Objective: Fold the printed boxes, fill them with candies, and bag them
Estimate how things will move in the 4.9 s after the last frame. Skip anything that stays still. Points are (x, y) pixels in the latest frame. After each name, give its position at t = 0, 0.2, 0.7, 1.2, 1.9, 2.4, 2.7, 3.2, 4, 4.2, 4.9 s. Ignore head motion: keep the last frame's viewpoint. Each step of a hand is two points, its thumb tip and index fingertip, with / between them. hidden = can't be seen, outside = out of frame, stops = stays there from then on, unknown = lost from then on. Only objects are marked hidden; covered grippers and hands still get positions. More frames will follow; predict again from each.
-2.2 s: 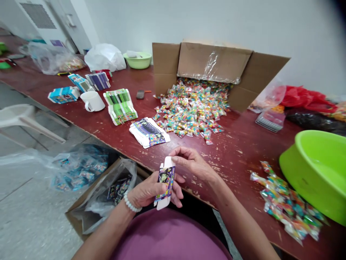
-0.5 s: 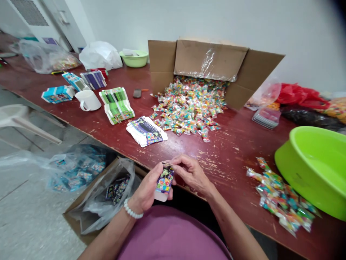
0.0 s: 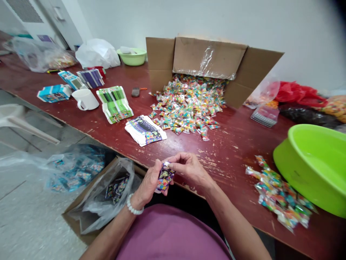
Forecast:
purple printed candy box: (164, 178) (165, 178) (163, 161) (161, 170) (169, 181) (168, 179) (165, 179) (164, 182) (161, 179) (160, 177) (158, 180)
small wrapped candy: (204, 134) (204, 134) (202, 132) (196, 144) (174, 168) hidden hidden hidden hidden hidden hidden
left hand: (160, 161)/(175, 163) (162, 161)/(174, 163) (167, 156)/(165, 154) (162, 165)/(158, 160) (175, 182)/(177, 172) (174, 179)/(175, 170) (166, 161)/(175, 168) (165, 160)/(175, 164) (165, 160)/(167, 167) (163, 158)/(167, 167) (156, 158)/(169, 171)
right hand: (168, 165)/(168, 166) (167, 166)/(168, 170) (201, 136)/(205, 133) (198, 144)/(197, 145) (179, 167)/(177, 168) (172, 171)/(170, 173) (176, 165)/(176, 156) (170, 173)/(165, 174) (165, 170)/(164, 170) (163, 166)/(164, 166) (163, 167)/(158, 168)

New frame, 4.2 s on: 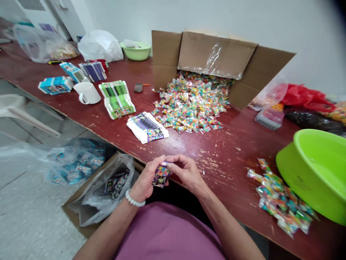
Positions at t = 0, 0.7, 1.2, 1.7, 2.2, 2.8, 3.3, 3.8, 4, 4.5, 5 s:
purple printed candy box: (161, 176) (159, 178) (156, 176) (152, 177) hidden hidden hidden hidden hidden hidden hidden
purple printed candy box: hidden hidden hidden hidden (150, 130) (161, 177) (163, 175) (157, 181) (156, 187) (158, 183) (167, 163)
left hand: (165, 157)/(169, 166) (157, 156)/(171, 170) (161, 158)/(169, 163) (157, 156)/(165, 156) (106, 170)/(106, 165) (159, 194)/(166, 190) (172, 193)/(167, 197) (172, 209)/(166, 208) (172, 212)/(167, 207) (182, 202)/(172, 200) (177, 177)/(162, 146)
right hand: (165, 165)/(166, 165) (165, 166)/(160, 167) (163, 163)/(163, 167) (157, 169)/(154, 167) (161, 136)/(165, 131) (161, 168)/(163, 168) (161, 178)/(161, 170) (154, 189)/(153, 177) (161, 189)/(163, 189) (166, 189)/(168, 183) (182, 166)/(184, 149)

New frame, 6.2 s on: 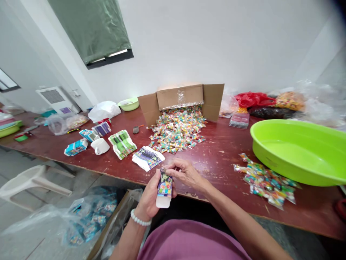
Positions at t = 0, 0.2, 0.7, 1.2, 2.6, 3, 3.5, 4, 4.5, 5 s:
purple printed candy box: (165, 187) (167, 184) (168, 180) (168, 180) (169, 177) (171, 179) (171, 181) (168, 181) (171, 172) (166, 169)
left hand: (162, 168)/(170, 172) (163, 167)/(169, 165) (167, 165)/(171, 164) (166, 164)/(168, 160) (164, 161)/(168, 157) (168, 162)/(173, 160) (166, 161)/(174, 169) (166, 162)/(172, 171) (170, 160)/(168, 160) (164, 163)/(160, 164)
right hand: (167, 169)/(167, 172) (167, 169)/(168, 171) (170, 164)/(172, 166) (171, 160)/(172, 163) (172, 166)/(171, 166) (172, 164)/(171, 156) (172, 168)/(169, 169) (171, 168)/(169, 172) (181, 149)/(177, 144) (179, 151)/(177, 152)

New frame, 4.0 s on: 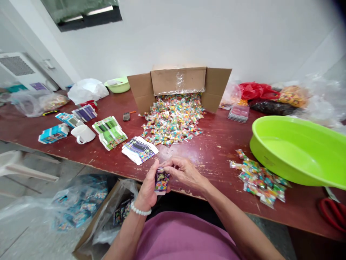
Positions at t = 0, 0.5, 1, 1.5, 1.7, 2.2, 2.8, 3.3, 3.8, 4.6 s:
purple printed candy box: (161, 181) (164, 167) (159, 163) (168, 174) (166, 174) (161, 175) (161, 173) (158, 174) hidden hidden
small wrapped candy: hidden (176, 141) (172, 146) (170, 161) hidden hidden hidden hidden hidden hidden
left hand: (159, 161)/(166, 170) (164, 158)/(162, 156) (157, 160)/(152, 160) (171, 174)/(173, 167) (170, 172)/(170, 165) (163, 164)/(166, 162) (160, 160)/(164, 159) (159, 160)/(164, 159) (122, 182)/(122, 178) (144, 162)/(138, 155)
right hand: (165, 170)/(163, 173) (176, 143)/(172, 137) (174, 145)/(172, 147) (171, 156)/(168, 156) (168, 160)/(166, 158) (162, 165)/(164, 165) (164, 164)/(163, 164) (160, 171)/(159, 167) (156, 152)/(157, 148) (157, 147)/(159, 150)

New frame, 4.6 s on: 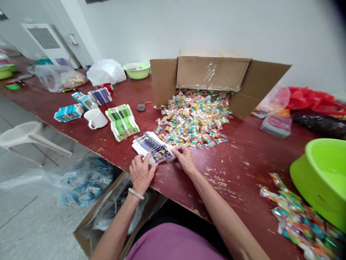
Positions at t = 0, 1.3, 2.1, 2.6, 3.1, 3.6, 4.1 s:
purple printed candy box: (157, 149) (171, 190) (172, 176) (173, 194) (171, 194) (170, 192) (169, 189)
left hand: (155, 163)/(150, 154) (176, 196)/(181, 192) (172, 178)/(163, 160) (173, 181)/(172, 173) (166, 170)/(178, 173) (168, 172)/(177, 171) (167, 166)/(175, 165)
right hand: (172, 149)/(173, 151) (172, 176)/(168, 166) (177, 167)/(177, 158) (178, 175)/(176, 173) (173, 178)/(174, 179) (174, 177)/(175, 184) (173, 176)/(172, 179)

